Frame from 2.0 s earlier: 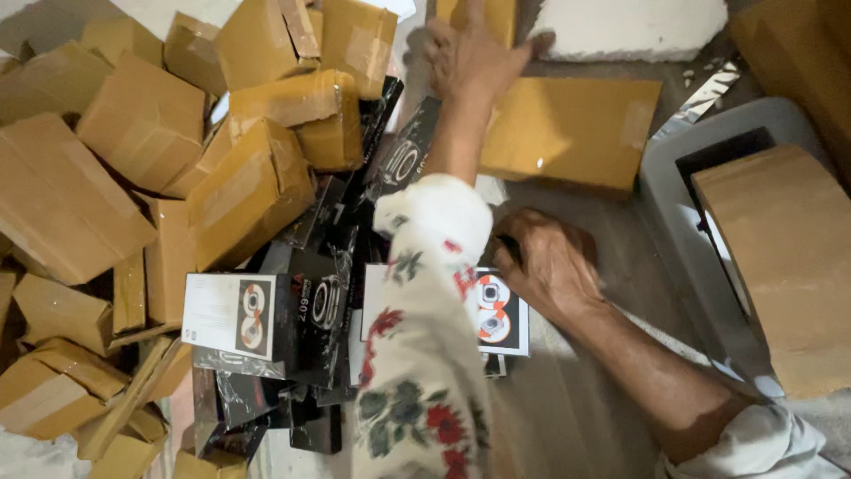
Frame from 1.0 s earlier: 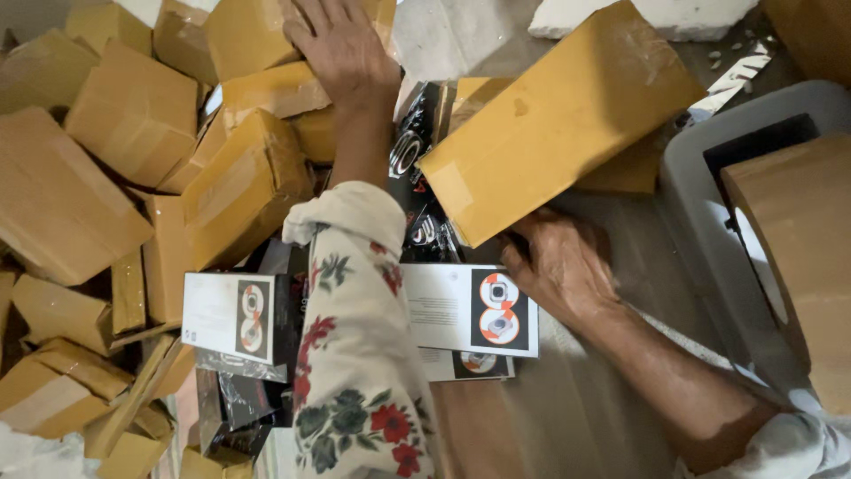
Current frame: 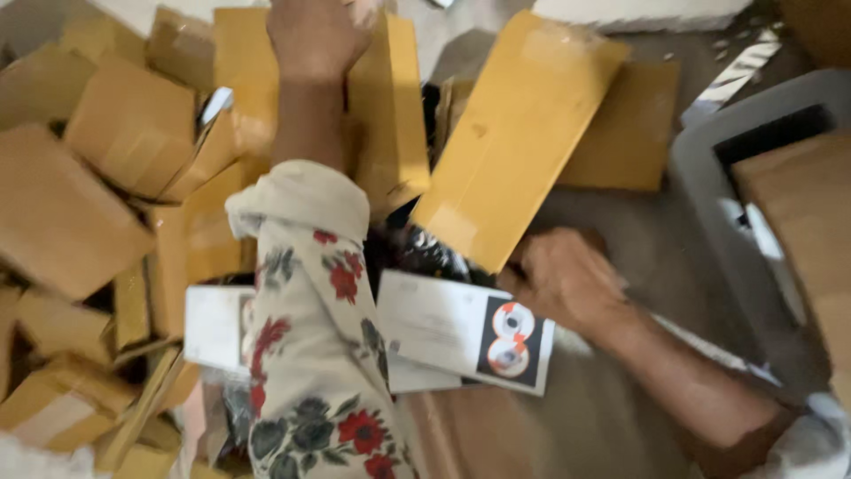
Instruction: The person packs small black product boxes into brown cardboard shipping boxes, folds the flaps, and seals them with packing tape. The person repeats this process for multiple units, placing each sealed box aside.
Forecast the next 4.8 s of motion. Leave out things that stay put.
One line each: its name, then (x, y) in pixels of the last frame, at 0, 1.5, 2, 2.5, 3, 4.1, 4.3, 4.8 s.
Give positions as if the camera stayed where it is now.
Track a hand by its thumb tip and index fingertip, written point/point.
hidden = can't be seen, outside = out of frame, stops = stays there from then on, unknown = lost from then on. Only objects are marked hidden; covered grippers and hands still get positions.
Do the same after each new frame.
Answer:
brown cardboard shipping box with end flaps: (266, 73) (532, 166) stops
narrow brown cardboard box: (388, 113) (388, 113) (388, 113) (388, 113) (388, 113) (437, 60) (436, 61) (400, 173)
worn taped brown cardboard box: hidden (353, 109) (259, 39) (303, 35) (267, 35) (280, 63) stops
left hand: (366, 24)/(336, 2) (383, 125)/(324, 74) (302, 63)/outside (333, 90)/(258, 37) (271, 56)/(262, 23) (455, 80)/(401, 31) (457, 78)/(414, 22) (406, 322)/(377, 277)
right hand: (500, 273)/(522, 274) (513, 281)/(513, 266) (520, 280)/(522, 268) (523, 272)/(522, 260) (517, 282)/(523, 253) (532, 270)/(531, 254) (535, 274)/(538, 259) (519, 265)/(521, 238)

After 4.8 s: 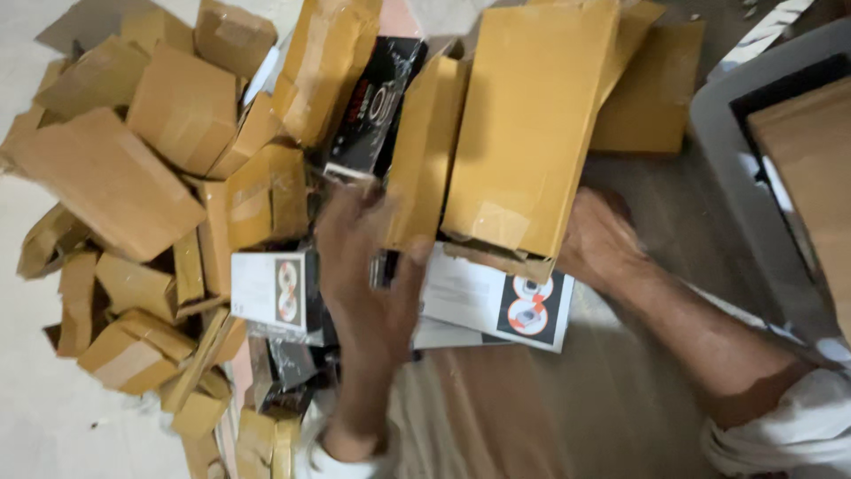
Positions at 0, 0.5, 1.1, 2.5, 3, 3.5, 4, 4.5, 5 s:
brown cardboard shipping box with end flaps: (532, 133) (532, 133) (551, 228) outside outside outside outside outside outside
black product box with white back: (492, 301) (492, 301) (532, 344) hidden outside outside (500, 346) outside outside
left hand: (419, 246)/(395, 210) (515, 386)/(516, 404) (510, 384)/(482, 374) outside/(466, 476) outside outside outside outside outside
right hand: (522, 226)/(524, 205) (512, 271)/(525, 220) (584, 303)/(611, 257) (522, 465)/(529, 425) (546, 345)/(553, 350) outside/(548, 454) (588, 318)/(572, 280) (753, 447)/(781, 405) outside

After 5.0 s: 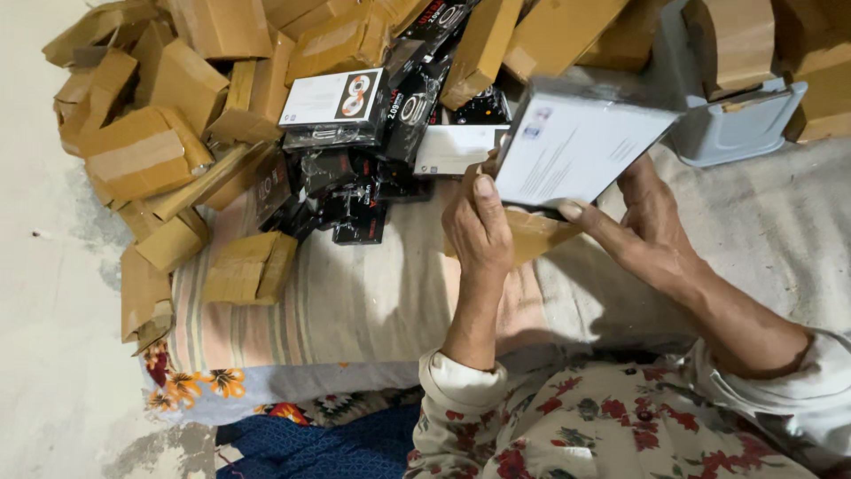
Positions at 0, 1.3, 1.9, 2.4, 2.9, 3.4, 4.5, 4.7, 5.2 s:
brown cardboard shipping box with end flaps: (529, 229) (558, 180) (545, 180) (561, 148) (501, 175) stops
brown packing tape roll: (730, 40) (730, 40) (730, 40) (730, 40) (730, 40) (709, 41) (674, 23) (673, 27) (669, 15)
left hand: (477, 178)/(494, 165) (508, 142)/(520, 124) (577, 194)/(509, 153) (573, 198)/(594, 99) (675, 36)/(645, 55) (712, 18)/(688, 56) (711, 33)/(704, 40) (705, 50)/(699, 52) (708, 60)/(690, 78)
right hand: (575, 210)/(600, 142) (595, 133)/(582, 117) (608, 171)/(567, 154) (664, 175)/(644, 150) (812, 120)/(813, 121) (773, 103)/(791, 92) (749, 97)/(736, 89) (748, 126)/(727, 115) (762, 130)/(743, 120)

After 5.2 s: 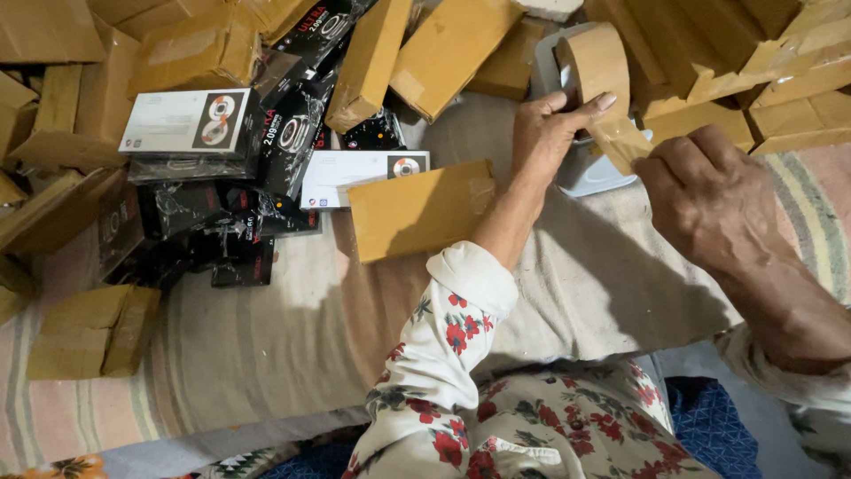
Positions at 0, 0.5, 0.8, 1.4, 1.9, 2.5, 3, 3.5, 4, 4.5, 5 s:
brown packing tape roll: (593, 71) (600, 76) (597, 76) (623, 123) stops
piece of brown tape: hidden (624, 165) (618, 177) (616, 175) (588, 201) (510, 218) (495, 241) (492, 247) (500, 229) (487, 210) (477, 214)
left hand: (610, 103)/(593, 117) (621, 116)/(578, 130) (595, 155)/(579, 191) (618, 169)/(613, 175) (586, 193)/(579, 198) (499, 231)/(509, 227) (495, 256)/(497, 239) (482, 261)/(494, 249) (506, 260)/(483, 228) (502, 231)/(472, 195) (466, 229)/(401, 184)
right hand: (663, 178)/(647, 167) (648, 212)/(635, 193) (635, 208)/(622, 192) (631, 227)/(619, 197) (604, 250)/(590, 222) (572, 282)/(567, 262) (514, 243)/(503, 251) (532, 238)/(510, 245) (512, 228)/(507, 224) (503, 214)/(501, 204) (482, 222)/(489, 220)

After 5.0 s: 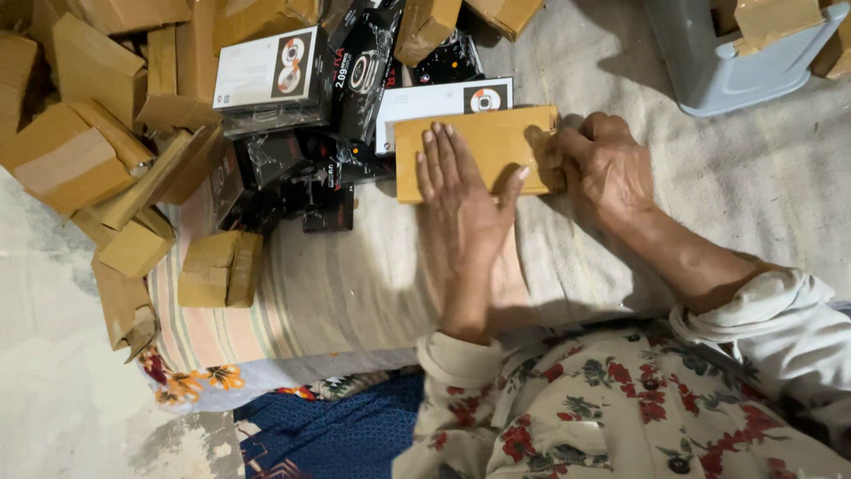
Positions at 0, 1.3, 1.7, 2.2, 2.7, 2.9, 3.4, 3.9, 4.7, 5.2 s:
brown cardboard shipping box with end flaps: (476, 154) (614, 320) (605, 355) (614, 375) (629, 385) (590, 352) (531, 218) (557, 188) (543, 189) (543, 160)
piece of brown tape: (547, 146) (591, 204) (594, 241) (632, 285) hidden hidden hidden hidden hidden hidden
left hand: (533, 165)/(458, 119) (611, 275)/(546, 204) (622, 310)/(544, 240) (620, 314)/(563, 287) (627, 307)/(587, 258) (582, 295)/(542, 279) (462, 204)/(460, 204) (510, 149)/(484, 131) (569, 231)/(522, 137) (576, 195)/(543, 116)
right hand: (552, 156)/(561, 153) (624, 247)/(632, 179) (631, 267)/(643, 222) (633, 283)/(665, 263) (637, 250)/(618, 224) (599, 290)/(597, 269) (599, 164)/(602, 143) (540, 166)/(567, 113) (565, 231)/(562, 124) (571, 191)/(556, 108)

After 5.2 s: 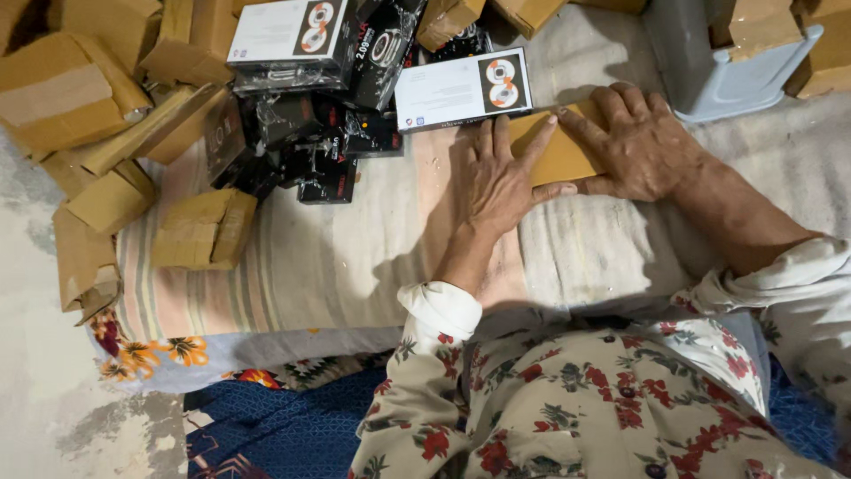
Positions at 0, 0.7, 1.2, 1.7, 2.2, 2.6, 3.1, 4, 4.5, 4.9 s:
brown cardboard shipping box with end flaps: (556, 149) (565, 148) (549, 163) (545, 166) (546, 159) (546, 155) (552, 154) (551, 146) stops
left hand: (575, 195)/(553, 115) (564, 152)/(541, 109) (530, 117)/(520, 112) (532, 114)/(517, 113) (525, 119)/(513, 113) (536, 127)/(511, 116) (535, 128)/(517, 108) (557, 179)/(522, 107) (509, 203)/(518, 114) (537, 142)/(519, 109)
right hand: (572, 191)/(567, 108) (583, 164)/(565, 107) (547, 126)/(560, 108) (544, 123)/(562, 114) (562, 122)/(578, 107) (555, 132)/(570, 102) (565, 126)/(572, 100) (554, 195)/(556, 107) (593, 187)/(553, 116) (561, 141)/(569, 103)

